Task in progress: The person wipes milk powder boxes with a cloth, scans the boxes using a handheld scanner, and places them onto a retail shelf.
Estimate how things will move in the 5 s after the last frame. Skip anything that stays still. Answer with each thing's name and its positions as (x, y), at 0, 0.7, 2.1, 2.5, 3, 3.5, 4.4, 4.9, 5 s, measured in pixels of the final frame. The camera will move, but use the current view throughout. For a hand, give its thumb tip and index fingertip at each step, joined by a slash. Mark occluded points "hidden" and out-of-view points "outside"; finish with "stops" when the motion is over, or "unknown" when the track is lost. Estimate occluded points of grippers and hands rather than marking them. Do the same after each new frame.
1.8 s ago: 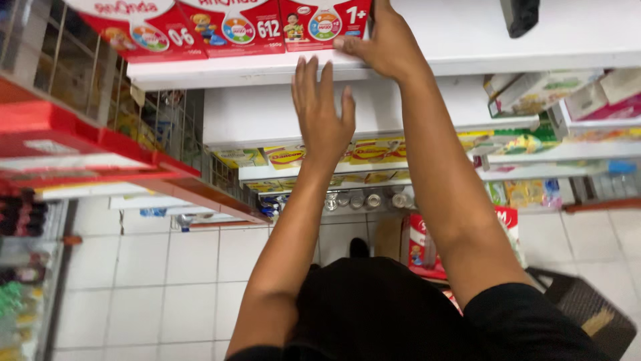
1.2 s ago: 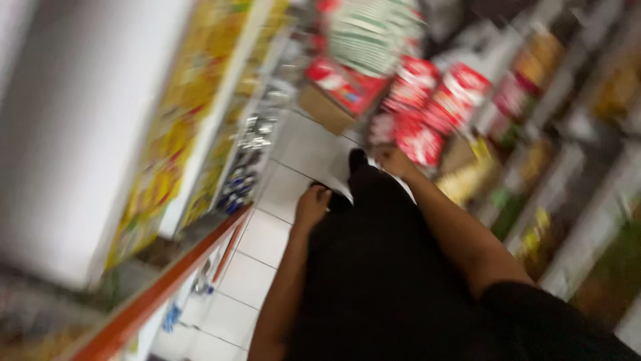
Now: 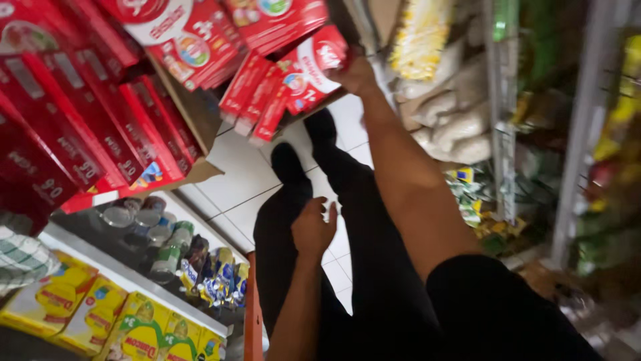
red SGM Eksplor 1+ milk box: (314, 70) (421, 67) (357, 30) (401, 198) outside outside outside outside outside
green and white checked cloth: (22, 259) (22, 259) (22, 259) outside (186, 307) outside outside outside outside
left hand: (333, 205)/(325, 202) (350, 216)/(343, 217) (197, 250)/(161, 262) (63, 242)/outside (212, 357)/(217, 337) outside outside outside outside
right hand: (325, 73)/(345, 49) (429, 90)/(450, 75) (384, 6)/outside (436, 215)/(429, 203) outside outside outside outside outside

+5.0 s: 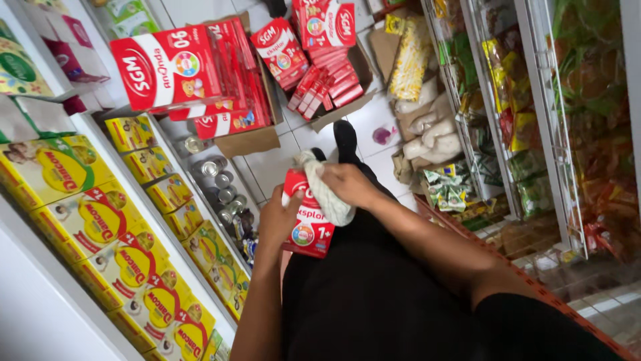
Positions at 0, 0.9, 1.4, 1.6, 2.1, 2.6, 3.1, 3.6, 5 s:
red SGM Eksplor 1+ milk box: (309, 216) (320, 208) (344, 209) (339, 190) (302, 188) (261, 187) (172, 227) (143, 266) (140, 227)
green and white checked cloth: (327, 191) (281, 154) (281, 150) (279, 151) (260, 191) (256, 96) (252, 171) (226, 222) (215, 169)
left hand: (299, 196)/(291, 189) (262, 163)/(273, 149) (296, 126)/(300, 106) (304, 135)/(304, 117) (267, 162)/(250, 154) (221, 208)/(220, 187) (162, 274)/(162, 235) (135, 338)/(136, 274) (167, 266)/(164, 197)
right hand: (318, 174)/(319, 179) (295, 152)/(286, 142) (318, 204)/(287, 156) (302, 147)/(278, 107) (322, 219)/(280, 171) (282, 120)/(267, 126) (273, 265)/(248, 247) (251, 314)/(224, 291) (216, 244)/(166, 224)

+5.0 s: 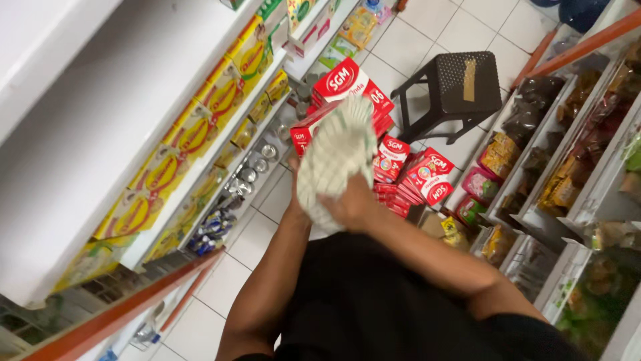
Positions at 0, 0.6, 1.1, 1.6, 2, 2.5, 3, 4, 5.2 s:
red SGM Eksplor 1+ milk box: (311, 132) (362, 189) (319, 145) (292, 149) (244, 201) (199, 201) (178, 191) (333, 138) (157, 162)
green and white checked cloth: (339, 158) (379, 116) (378, 148) (340, 165) (350, 113) (344, 105) stops
black handheld barcode scanner: hidden hidden hidden hidden hidden hidden outside (388, 196) outside
left hand: (293, 163)/(333, 138) (372, 197)/(373, 152) (297, 165)/(295, 134) (307, 167)/(283, 154) (197, 219)/(209, 187) (161, 225)/(172, 197) (153, 207)/(156, 195) (308, 138)/(312, 128) (150, 206)/(149, 181)
right hand: (320, 187)/(321, 148) (398, 139)/(389, 113) (380, 139)/(362, 135) (343, 183)/(336, 162) (354, 77)/(366, 73) unknown

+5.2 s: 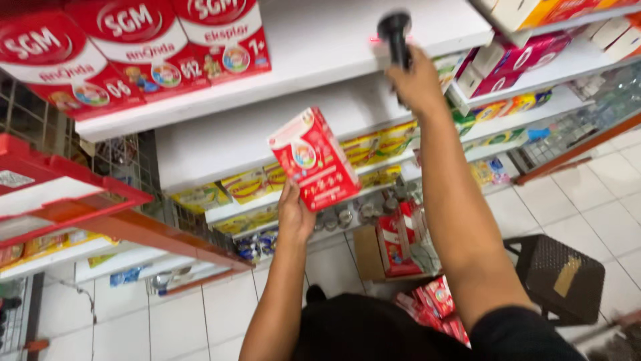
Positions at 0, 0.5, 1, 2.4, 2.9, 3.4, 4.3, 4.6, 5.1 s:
red SGM Eksplor 1+ milk box: (314, 159) (300, 172) (330, 114) (247, 30) (224, 23) (228, 28) (224, 31) (221, 26) (219, 22)
black handheld barcode scanner: (397, 42) (377, 16) (378, 12) (396, 0) stops
left hand: (292, 180)/(299, 167) (299, 170)/(312, 166) (323, 120)/(348, 114) (234, 74)/(215, 62) (217, 73)/(202, 59) (223, 89)/(209, 78) (238, 96)/(206, 78) (228, 90)/(206, 79) (222, 86)/(210, 84)
right hand: (389, 73)/(397, 54) (378, 35)/(384, 33) (383, 27)/(392, 15) (269, 35)/(277, 7) (256, 34)/(263, 6) (267, 54)/(263, 23) (263, 43)/(275, 21) (245, 67)/(266, 21) (249, 74)/(263, 18)

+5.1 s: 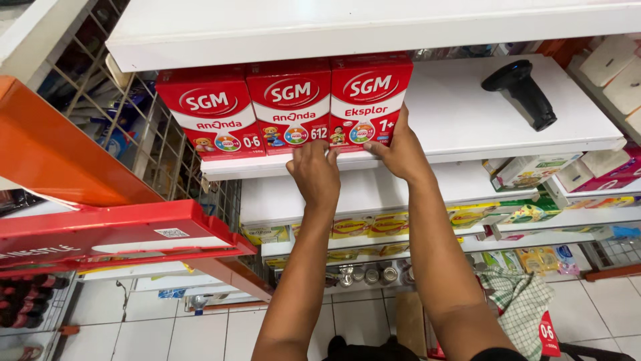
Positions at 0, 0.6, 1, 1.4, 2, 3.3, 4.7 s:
red SGM Eksplor 1+ milk box: hidden hidden hidden outside outside outside (489, 270)
green and white checked cloth: (521, 306) (521, 306) (521, 306) (521, 306) (521, 306) (521, 306) (488, 315)
left hand: (336, 149)/(327, 146) (336, 149)/(322, 154) (333, 148)/(320, 155) (342, 244)/(344, 255) outside outside (461, 273)/(472, 277)
right hand: (366, 143)/(395, 96) (368, 146)/(392, 111) (381, 150)/(407, 122) outside/(436, 357) outside outside (472, 309)/(499, 290)

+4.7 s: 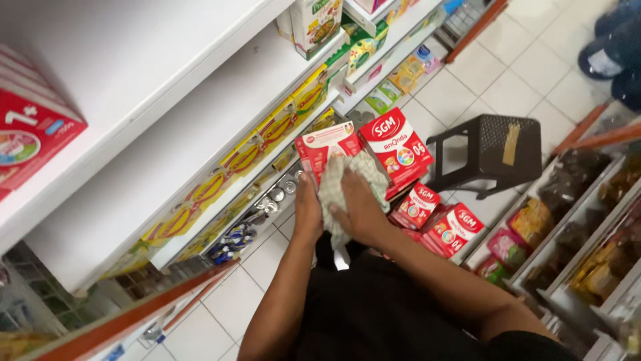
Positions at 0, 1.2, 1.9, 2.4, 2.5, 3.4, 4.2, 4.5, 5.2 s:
red SGM Eksplor 1+ milk box: (329, 155) (231, 267) (213, 276) (262, 273) (255, 264) (319, 253) (302, 260) (278, 235) (292, 250)
green and white checked cloth: (351, 191) (282, 264) (259, 313) (308, 282) (300, 286) (318, 220) (317, 219) (309, 240) (333, 225)
left hand: (308, 175)/(323, 166) (247, 290)/(257, 256) (219, 311)/(228, 278) (259, 268)/(233, 257) (246, 259)/(230, 248) (285, 240)/(290, 225) (285, 258)/(270, 234) (281, 245)/(267, 227) (262, 261)/(269, 223)
right hand: (334, 199)/(346, 165) (262, 293)/(252, 258) (248, 335)/(240, 291) (302, 279)/(297, 258) (301, 296)/(306, 263) (311, 213)/(301, 210) (305, 208)/(298, 197) (315, 238)/(299, 229) (324, 229)/(315, 216)

